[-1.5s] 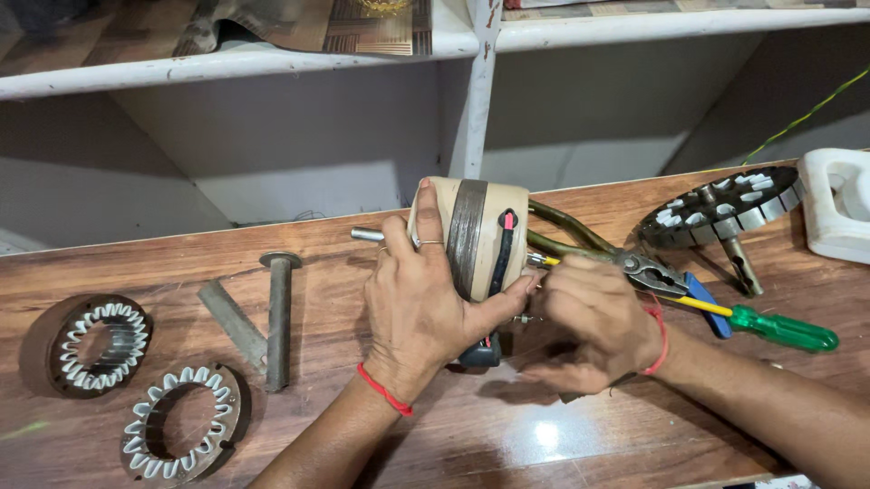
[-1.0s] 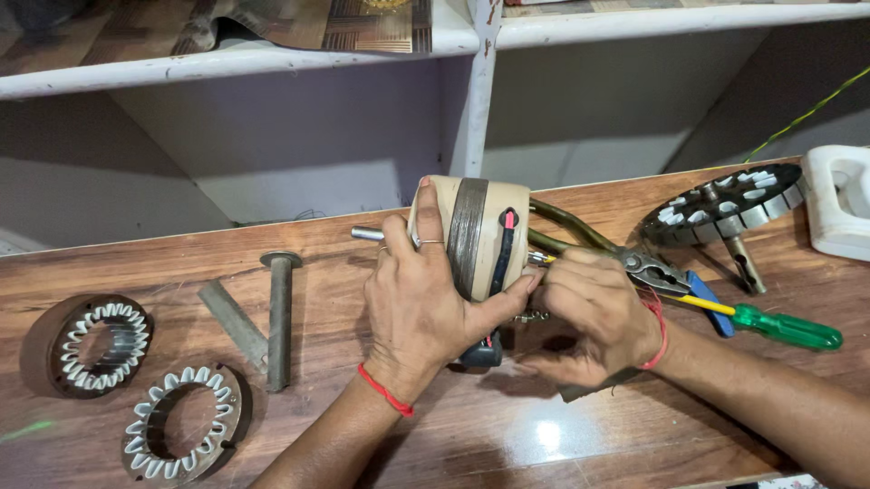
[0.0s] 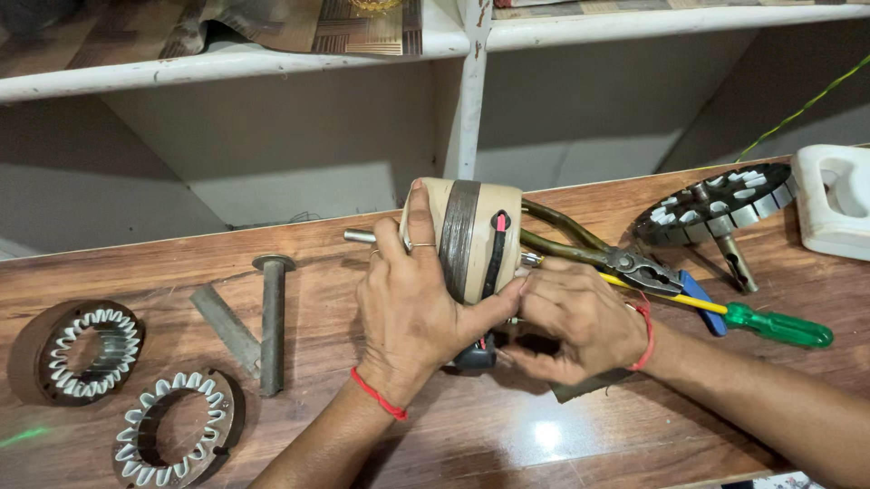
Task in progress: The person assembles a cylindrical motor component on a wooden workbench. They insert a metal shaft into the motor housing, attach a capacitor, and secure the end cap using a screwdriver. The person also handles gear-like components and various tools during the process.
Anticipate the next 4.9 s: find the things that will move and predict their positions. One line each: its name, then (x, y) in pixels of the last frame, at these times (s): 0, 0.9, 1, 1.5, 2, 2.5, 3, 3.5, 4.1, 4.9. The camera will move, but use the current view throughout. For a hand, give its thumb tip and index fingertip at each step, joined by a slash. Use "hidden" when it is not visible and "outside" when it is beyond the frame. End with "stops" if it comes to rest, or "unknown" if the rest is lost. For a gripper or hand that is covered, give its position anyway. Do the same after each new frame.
right hand: (512, 354)/(537, 325) (515, 340)/(544, 318) (518, 338)/(544, 319) (513, 339)/(538, 318) (515, 339)/(539, 319) (514, 344)/(540, 321) (511, 345)/(535, 319) (512, 336)/(537, 325) stops

